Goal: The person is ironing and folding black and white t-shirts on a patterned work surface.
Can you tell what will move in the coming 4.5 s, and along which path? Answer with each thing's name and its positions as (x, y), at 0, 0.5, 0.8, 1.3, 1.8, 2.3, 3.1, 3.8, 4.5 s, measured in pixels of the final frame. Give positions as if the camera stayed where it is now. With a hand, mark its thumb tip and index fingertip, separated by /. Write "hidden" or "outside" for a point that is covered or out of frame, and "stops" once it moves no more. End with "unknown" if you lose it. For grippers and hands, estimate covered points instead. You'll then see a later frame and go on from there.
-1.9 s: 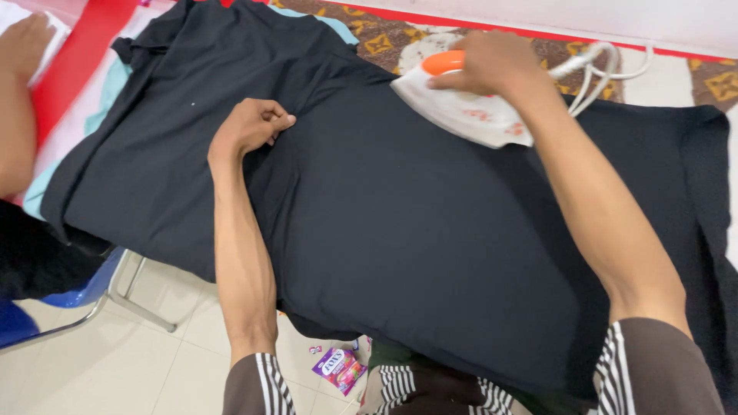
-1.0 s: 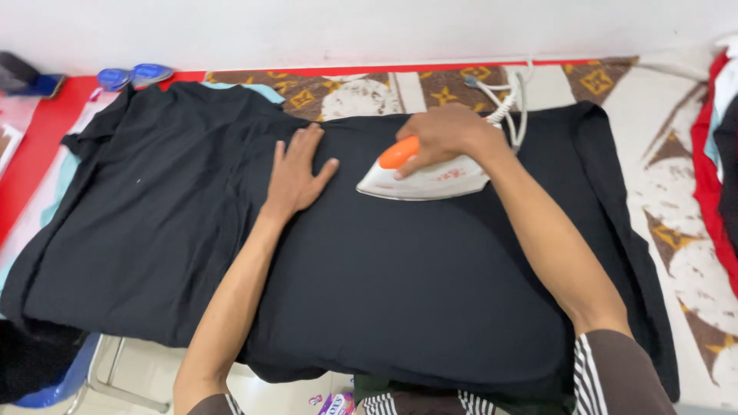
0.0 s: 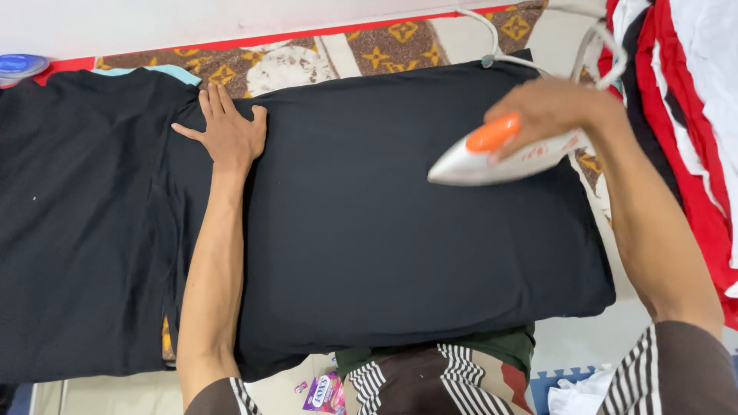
white and orange iron: (507, 150) (476, 87) (398, 120) (495, 102) (517, 260) (624, 12) (586, 34) (572, 29) (572, 29)
black t-shirt: (386, 213) (386, 213) (386, 213) (386, 213) (386, 213) (386, 213) (386, 213) (386, 213) (362, 222)
left hand: (257, 105)/(218, 85) (257, 104)/(218, 84) (256, 106)/(218, 86) (256, 105)/(222, 83) (257, 107)/(221, 86) (258, 105)/(221, 84) (258, 111)/(222, 85) (225, 351)/(184, 337) (221, 375)/(231, 357)
right hand: (491, 162)/(513, 143) (437, 75)/(475, 69) (358, 108)/(392, 88) (460, 85)/(484, 74) (516, 292)/(547, 261) outside outside (469, 43)/(477, 27) (205, 139)/(224, 116)

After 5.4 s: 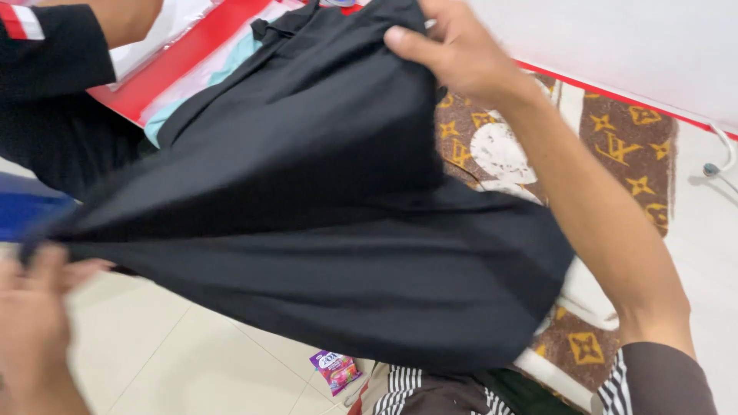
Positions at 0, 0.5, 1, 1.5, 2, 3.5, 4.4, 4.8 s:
black t-shirt: (334, 207) (173, 117) (313, 83) (310, 77) (604, 128) stops
right hand: (388, 38)/(378, 28) outside (456, 11)/(454, 11) (509, 87)/(519, 71) (605, 145)/(626, 124) (632, 159)/(621, 156) outside outside

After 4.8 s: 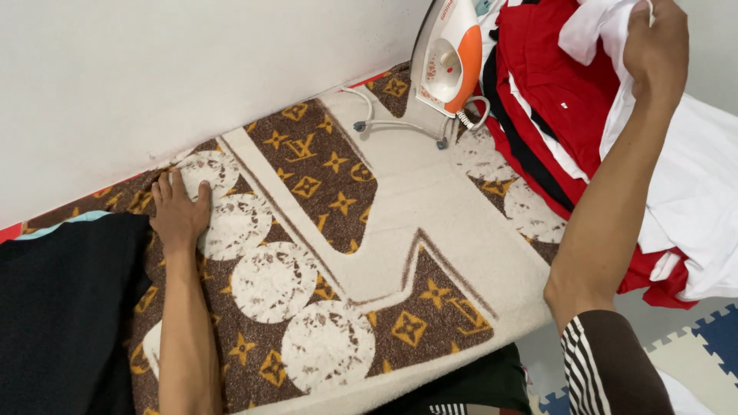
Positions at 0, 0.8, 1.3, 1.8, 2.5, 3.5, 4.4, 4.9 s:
white t-shirt: (680, 161) (674, 154) (674, 154) (675, 151) (525, 163) (329, 241) (326, 227) (330, 226)
left hand: (204, 181)/(175, 169) (206, 180)/(177, 169) (207, 181)/(177, 168) (205, 180)/(176, 168) (252, 140)/(304, 184) (87, 240)/(87, 232) (205, 209)/(205, 207) (201, 189)/(202, 187)
right hand: (650, 6)/(631, 4) (534, 96)/(547, 83) (545, 77)/(559, 80) (565, 60)/(569, 60) (319, 167)/(312, 155) (310, 228)/(301, 217) (383, 123)/(377, 107) (378, 127)/(382, 104)

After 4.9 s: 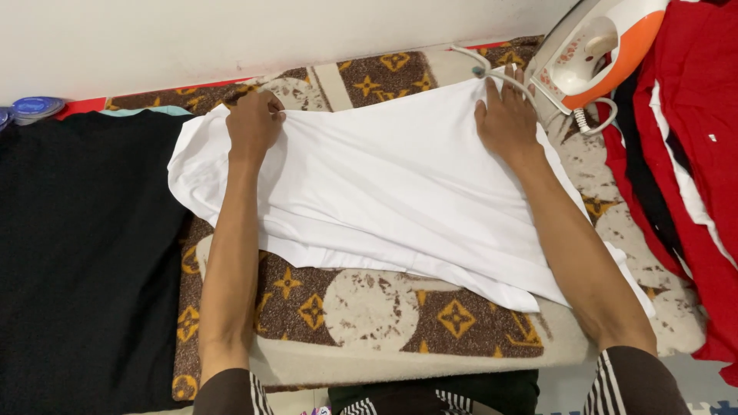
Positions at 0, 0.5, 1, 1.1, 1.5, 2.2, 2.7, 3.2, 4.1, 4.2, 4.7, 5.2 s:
white t-shirt: (392, 190) (397, 186) (393, 186) (393, 186) (393, 186) (393, 186) (374, 208) (380, 206) (364, 237) (361, 236) (376, 249) (391, 240)
left hand: (278, 116)/(280, 114) (285, 123)/(281, 111) (303, 134)/(297, 100) (307, 138)/(302, 103) (216, 252)/(203, 263) (325, 248)/(251, 209) (141, 294)/(131, 277) (238, 332)/(239, 319) (376, 380)/(366, 353) (386, 381)/(376, 352) (419, 380)/(431, 371) (240, 289)/(230, 276)
right hand: (480, 102)/(490, 77) (462, 107)/(480, 83) (457, 137)/(471, 98) (457, 140)/(470, 98) (460, 139)/(470, 94) (460, 138)/(471, 92) (461, 139)/(471, 93) (452, 136)/(472, 94) (549, 245)/(578, 197) (563, 297)/(607, 248) (622, 357)/(659, 311) (605, 323)/(620, 291)

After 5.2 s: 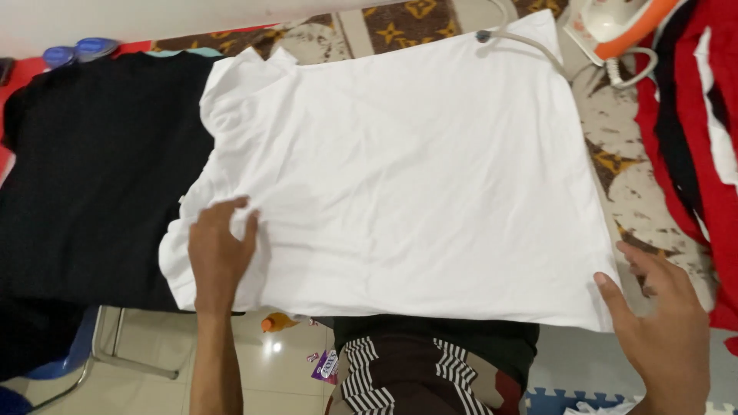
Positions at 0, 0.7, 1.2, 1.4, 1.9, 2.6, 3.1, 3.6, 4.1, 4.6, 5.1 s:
white and orange iron: (620, 21) (620, 21) (620, 21) (620, 21) (620, 21) (620, 21) (620, 21) (620, 21) (620, 21) outside (468, 136)
white t-shirt: (398, 184) (385, 184) (389, 186) (392, 185) (383, 188) (383, 171) (383, 171) (386, 165) (377, 181) stops
left hand: (253, 214)/(246, 202) (183, 73)/(189, 82) (224, 51)/(209, 58) (262, 34)/(237, 70) outside/(202, 9) (308, 65)/(306, 41) (319, 57)/(308, 37) stops
right hand: (601, 276)/(624, 247) (402, 93)/(416, 61) (403, 83)/(415, 51) (404, 82)/(416, 51) (406, 86)/(418, 55) (407, 87)/(415, 54) (526, 66)/(535, 46) (550, 15)/(547, 24) outside/(692, 20) outside (429, 112)/(452, 113)

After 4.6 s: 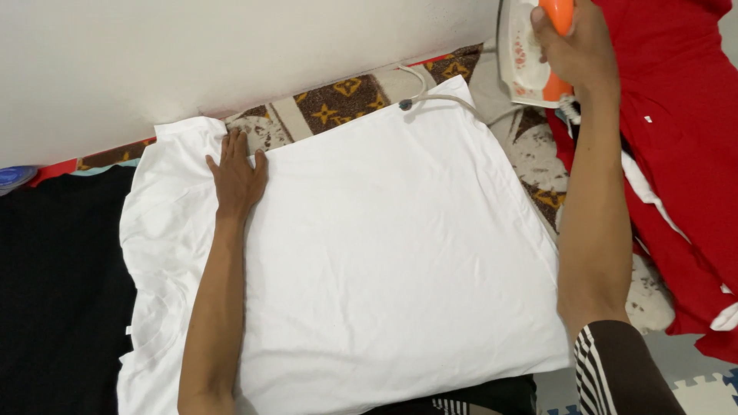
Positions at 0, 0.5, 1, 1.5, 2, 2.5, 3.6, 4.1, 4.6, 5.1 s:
white and orange iron: (537, 48) (417, 199) (426, 121) (466, 122) (487, 123) (462, 115) (500, 205) (480, 248) (491, 174) (449, 118)
right hand: (539, 9)/(539, 19) (373, 201)/(396, 192) (386, 94)/(417, 90) (429, 109)/(463, 106) (446, 116)/(487, 103) (422, 97)/(459, 101) (478, 217)/(487, 211) (460, 276)/(462, 258) (450, 161)/(472, 145) (413, 96)/(452, 93)

